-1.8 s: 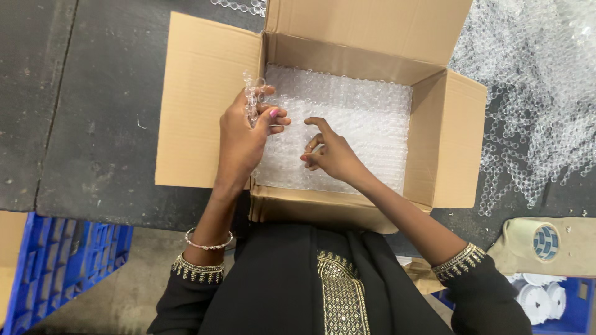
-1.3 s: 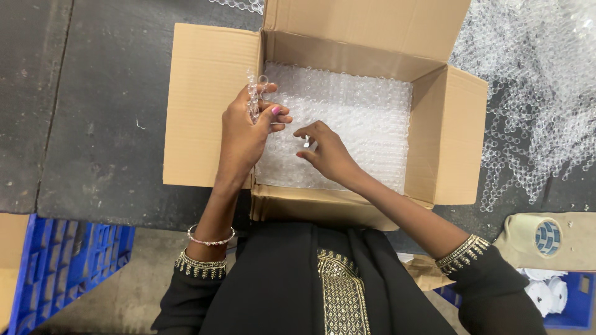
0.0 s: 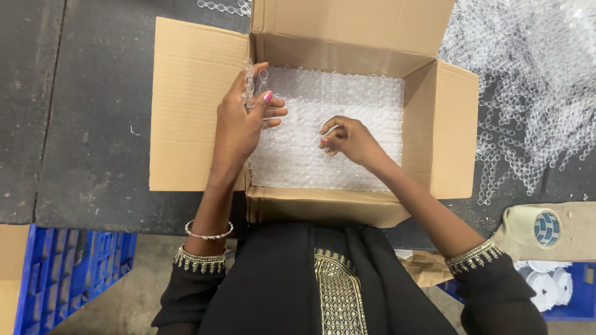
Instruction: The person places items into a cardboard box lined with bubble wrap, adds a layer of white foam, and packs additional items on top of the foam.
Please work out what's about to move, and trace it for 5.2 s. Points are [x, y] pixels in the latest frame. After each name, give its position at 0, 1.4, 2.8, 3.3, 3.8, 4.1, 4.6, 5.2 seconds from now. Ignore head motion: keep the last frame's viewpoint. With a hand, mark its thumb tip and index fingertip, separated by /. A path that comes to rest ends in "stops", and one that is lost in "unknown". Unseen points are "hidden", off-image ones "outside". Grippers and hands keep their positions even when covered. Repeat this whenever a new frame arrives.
small bunch of clear plastic ring strips: [252, 87] [304, 97] [278, 95] [285, 94] [337, 104] [332, 113] [331, 139] [315, 121]
left hand: [268, 92]/[266, 65] [322, 99]/[318, 92] [283, 86]/[296, 86] [291, 94]/[304, 89] [316, 111]/[329, 106] [325, 136]/[333, 148] [312, 129]/[316, 136] [314, 128]/[312, 134]
right hand: [323, 141]/[323, 135] [355, 139]/[354, 133] [364, 74]/[362, 76] [347, 75]/[343, 73] [338, 110]/[333, 108] [338, 117]/[334, 122] [329, 114]/[324, 121] [324, 116]/[317, 123]

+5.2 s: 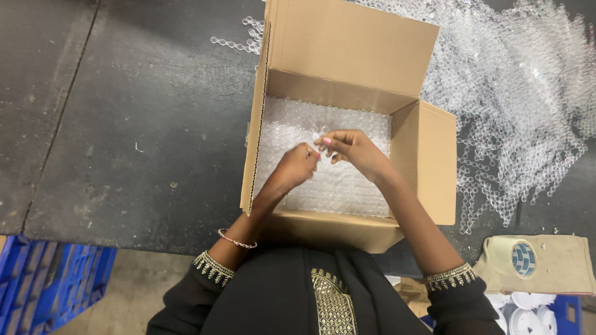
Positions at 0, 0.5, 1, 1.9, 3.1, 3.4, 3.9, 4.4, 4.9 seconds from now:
cardboard box: [324, 147] [324, 147] [329, 143] [333, 145] stops
small bunch of clear plastic ring strips: [317, 145] [293, 112] [284, 118] [298, 151] hidden hidden hidden hidden hidden
clear plastic ring strips: hidden hidden hidden hidden [477, 190] [477, 190] [477, 194] [468, 176] [520, 133]
left hand: [315, 152]/[312, 158] [294, 129]/[290, 130] [277, 110]/[288, 111] [290, 113]/[306, 126] [285, 113]/[299, 109] [253, 109]/[273, 98] [267, 105]/[284, 103] [276, 106]/[287, 104] [330, 133]/[336, 131]
right hand: [326, 141]/[319, 147] [331, 107]/[334, 110] [311, 108]/[311, 111] [300, 159]/[298, 154] [414, 107]/[411, 103] [459, 181]/[476, 180] [454, 166]/[471, 169] [459, 163]/[458, 165] [482, 117]/[479, 117]

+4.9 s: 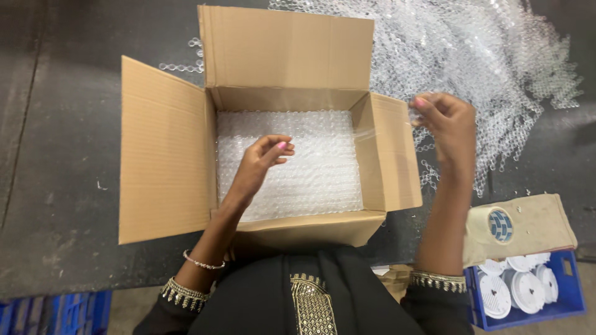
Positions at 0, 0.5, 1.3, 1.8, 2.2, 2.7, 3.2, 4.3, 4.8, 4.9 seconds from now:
clear plastic ring strips: [413, 116] [269, 117] [243, 153] [234, 191] [284, 146] [317, 168] [305, 193] hidden hidden hidden
left hand: [280, 143]/[289, 139] [241, 123]/[251, 111] [171, 142]/[181, 136] [175, 142]/[183, 135] [176, 142]/[185, 135] [175, 139]/[184, 134] [176, 140]/[187, 135] [183, 135]/[191, 131] stops
right hand: [419, 101]/[417, 101] [279, 139]/[279, 140] [249, 163]/[252, 166] [244, 191]/[243, 200] [319, 150]/[312, 163] [332, 172]/[328, 174] [308, 200]/[313, 194] [384, 76]/[424, 67] [398, 73]/[416, 63] [405, 69]/[420, 58]

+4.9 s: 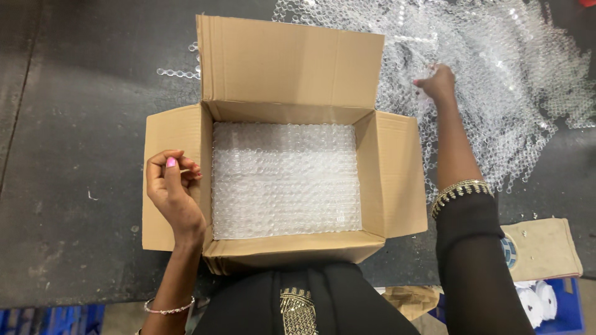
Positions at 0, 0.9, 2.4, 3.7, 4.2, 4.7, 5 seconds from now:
cardboard box: [287, 169] [289, 171] [296, 190] stops
handful of clear plastic ring strips: [430, 73] [446, 68] [388, 167] [321, 281] [332, 300] [325, 285] [329, 264]
right hand: [414, 81]/[432, 69] [435, 60]/[446, 69] [400, 113]/[389, 143] [322, 257]/[313, 283] [339, 266]/[315, 280] [343, 274]/[319, 272] [363, 254]/[326, 245]

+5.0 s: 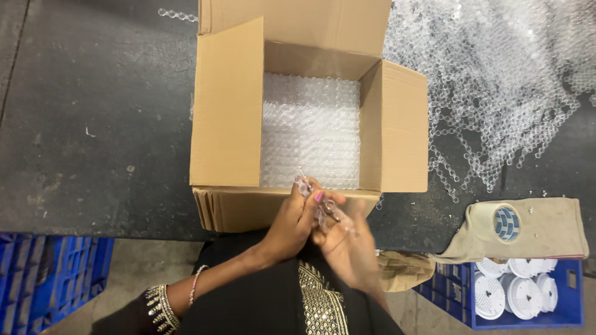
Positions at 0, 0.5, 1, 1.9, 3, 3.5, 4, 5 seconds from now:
handful of clear plastic ring strips: [322, 205] [331, 183] [308, 248] [289, 191] [240, 98] [329, 145] [329, 152] hidden
left hand: [318, 195]/[326, 196] [335, 167]/[344, 166] [326, 235]/[331, 245] [293, 189]/[301, 188] [239, 95]/[257, 96] [320, 134]/[327, 135] [320, 149]/[320, 139] [318, 140]/[327, 132]
right hand: [358, 205]/[322, 197] [343, 188]/[335, 172] [318, 196]/[303, 175] [154, 205]/[171, 132] [245, 117]/[243, 118] [332, 151]/[335, 137] [335, 156]/[339, 156] [387, 131]/[385, 129]

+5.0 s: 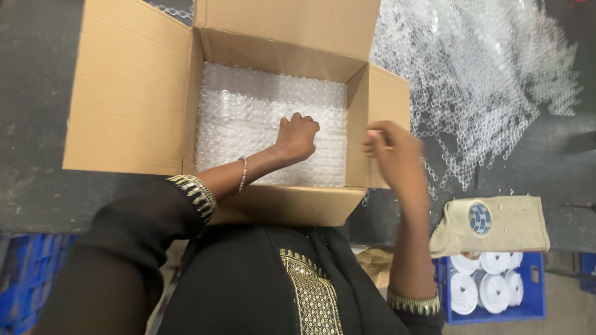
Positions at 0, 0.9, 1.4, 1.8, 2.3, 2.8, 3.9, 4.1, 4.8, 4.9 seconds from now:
white foam sheet: hidden [359, 250] [359, 250] [359, 250] [359, 250] [367, 247] [466, 237] [516, 252] [473, 184] [445, 154]
left hand: [304, 142]/[314, 134] [254, 127]/[274, 117] [224, 132]/[233, 127] [236, 129]/[242, 122] [255, 138]/[262, 131] [257, 136]/[264, 127] [274, 130]/[282, 122] [314, 135]/[323, 123] [380, 109]/[383, 109] [372, 73]/[380, 75]
right hand: [372, 133]/[370, 132] [355, 243]/[354, 242] [349, 243]/[350, 241] [353, 245]/[355, 242] [357, 255]/[359, 250] [363, 238]/[366, 234] [439, 275]/[438, 273] [476, 298]/[475, 291] [509, 200]/[515, 188] [524, 161]/[530, 153]

